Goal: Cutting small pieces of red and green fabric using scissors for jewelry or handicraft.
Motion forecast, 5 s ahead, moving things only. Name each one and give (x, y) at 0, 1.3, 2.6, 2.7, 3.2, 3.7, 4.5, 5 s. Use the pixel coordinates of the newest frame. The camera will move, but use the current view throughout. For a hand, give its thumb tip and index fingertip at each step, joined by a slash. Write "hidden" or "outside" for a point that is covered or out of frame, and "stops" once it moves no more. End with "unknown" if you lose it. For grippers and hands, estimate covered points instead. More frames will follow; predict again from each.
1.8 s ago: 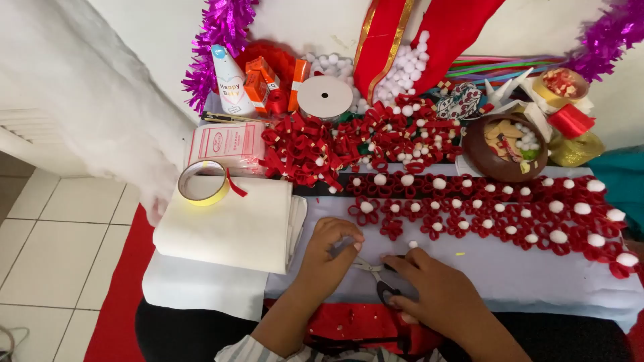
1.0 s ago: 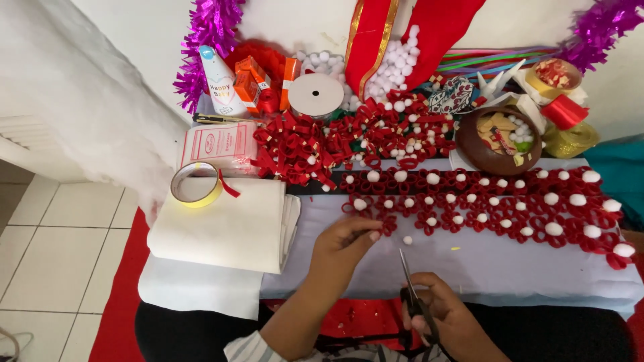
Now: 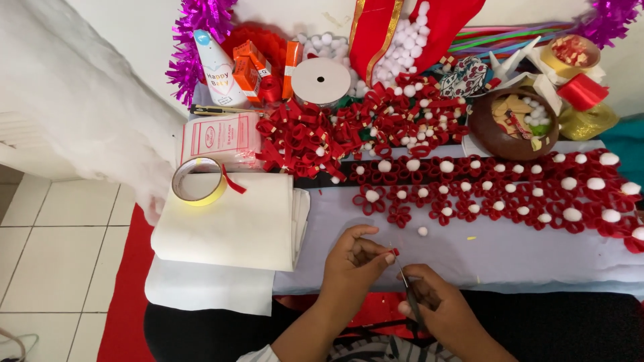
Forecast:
black-handled scissors: (412, 299) (407, 285) (410, 296) (410, 297) (411, 298) (412, 299) (408, 292) (408, 293)
left hand: (390, 255)/(378, 233) (392, 251)/(381, 230) (392, 258)/(394, 256) (393, 259)/(391, 258) (388, 259)/(372, 247) (389, 261)/(375, 244) (392, 260)/(376, 238) (391, 262)/(379, 238)

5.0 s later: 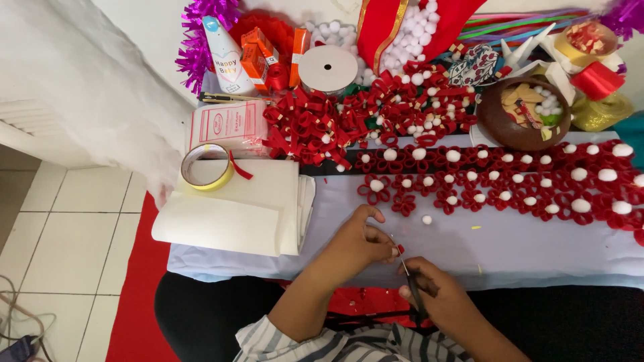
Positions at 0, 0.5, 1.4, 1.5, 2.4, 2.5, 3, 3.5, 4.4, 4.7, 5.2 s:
black-handled scissors: (412, 281) (421, 271) (451, 246) (450, 242) (442, 226) stops
small red fabric piece: (399, 248) (393, 250) (387, 240) (389, 240) (396, 253) stops
tiny red fabric offcut: hidden (408, 240) (396, 246) stops
left hand: (395, 250)/(383, 226) (394, 249)/(385, 232) (387, 246)/(386, 226) (389, 246)/(387, 221) (386, 243)/(389, 215) stops
right hand: (399, 285)/(397, 278) (416, 284)/(408, 261) (462, 263)/(449, 233) (459, 263)/(446, 233) (403, 260)/(399, 251) (404, 258)/(402, 249) (399, 261)/(402, 242) (402, 256)/(400, 246) (400, 257)/(401, 252) (412, 252)/(406, 244) (404, 257)/(403, 253)

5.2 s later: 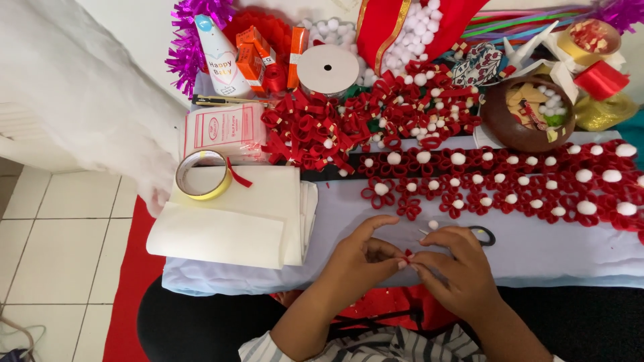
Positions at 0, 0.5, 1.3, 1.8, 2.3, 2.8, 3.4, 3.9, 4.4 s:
small red fabric piece: (408, 259) (411, 283) (408, 264) (419, 201) (416, 200) (410, 211) stops
left hand: (403, 262)/(400, 220) (409, 287)/(412, 228) (405, 265)/(405, 220) (402, 254)/(399, 205) (400, 247)/(396, 208) (399, 245)/(398, 207) (398, 248)/(397, 211) (389, 252)/(393, 239) (415, 264)/(408, 245)
right hand: (415, 263)/(414, 259) (413, 279)/(403, 282) (407, 268)/(409, 257) (422, 205)/(419, 195) (422, 202)/(416, 192) (416, 212)/(409, 202) (428, 202)/(409, 208) (504, 181)/(488, 172) (594, 167)/(585, 154)

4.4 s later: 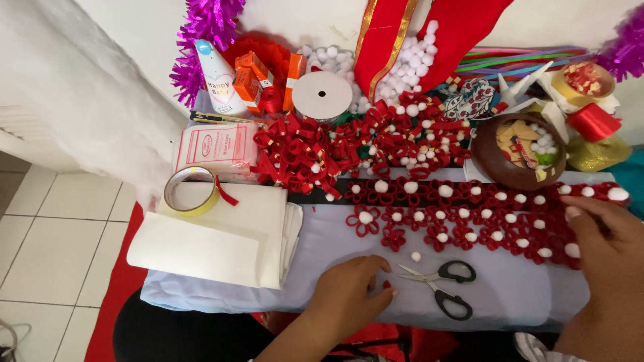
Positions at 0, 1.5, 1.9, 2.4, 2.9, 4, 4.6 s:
green felt piece: hidden hidden hidden hidden hidden (493, 91) (477, 89)
floral patterned fabric: (469, 100) (469, 100) (469, 100) (469, 100) (469, 95) (472, 73) (451, 81)
left hand: (392, 292)/(388, 272) (378, 254)/(381, 238) (375, 254)/(380, 244) (376, 254)/(377, 249) stops
right hand: (574, 207)/(567, 193) (530, 201)/(527, 192) (468, 137)/(473, 129) (478, 128)/(478, 129) (472, 129)/(483, 115) (510, 96)/(487, 86) (486, 81)/(483, 51)

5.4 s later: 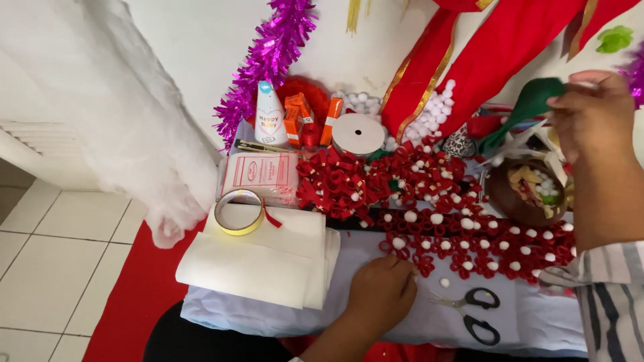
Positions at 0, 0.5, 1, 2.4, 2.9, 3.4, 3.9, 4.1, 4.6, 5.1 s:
green felt piece: (529, 107) (509, 130) (465, 218) (370, 243) (366, 235) (378, 232) (384, 235) (384, 236) (388, 238) (390, 234)
red felt piece: (483, 126) (483, 126) hidden (490, 113) (471, 112) (357, 256) (366, 255) (367, 255) (371, 257) (372, 256)
floral patterned fabric: (458, 142) (458, 142) (458, 142) (458, 142) (458, 142) (453, 146) (481, 136) (479, 132) (486, 140) (486, 140)
left hand: (413, 279)/(413, 277) (411, 279)/(414, 274) (435, 326)/(415, 241) (355, 244)/(351, 226) (351, 243)/(346, 227) (348, 245)/(342, 233) (356, 243)/(354, 232) (357, 243)/(355, 232) (362, 243)/(362, 231) (364, 244)/(364, 231)
right hand: (550, 97)/(576, 79) (540, 108)/(542, 99) (532, 224)/(558, 221) (514, 92)/(510, 121) (499, 115)/(484, 119) (464, 141)/(449, 126) (507, 123)/(499, 119) (504, 122)/(507, 116) (525, 136)/(511, 135) (452, 194)/(454, 166)

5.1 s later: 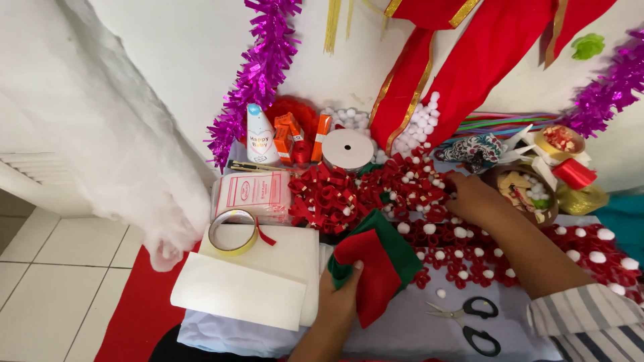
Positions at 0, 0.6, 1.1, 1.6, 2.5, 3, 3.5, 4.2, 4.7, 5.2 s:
black-handled scissors: (469, 320) (469, 320) (469, 320) (469, 320) (469, 320) (471, 322) (478, 330) (471, 333) (474, 342) (475, 342)
green felt piece: (386, 247) (387, 247) (387, 246) (379, 247) (366, 248) (327, 294) (320, 295) stops
red felt piece: (368, 271) (370, 272) (370, 271) (360, 271) (344, 269) (301, 287) (295, 272) (407, 338) (413, 349) outside
pile of red ribbon loops with white pompoms: (417, 186) (419, 184) (413, 179) (411, 182) (431, 184) stops
left hand: (360, 259)/(360, 245) (362, 259)/(361, 243) (360, 258)/(358, 243) (349, 259)/(349, 247) (337, 261)/(326, 242) (286, 277)/(267, 241) (303, 275)/(265, 281) (413, 334)/(418, 300) (424, 349)/(435, 323) (415, 323)/(427, 326)
right hand: (446, 204)/(447, 177) (439, 208)/(449, 176) (437, 183)/(434, 155) (429, 194)/(418, 174) (482, 259)/(466, 257) (484, 339)/(468, 307) (484, 348)/(465, 313) (469, 355)/(453, 317) (471, 359)/(452, 328) outside/(455, 333)

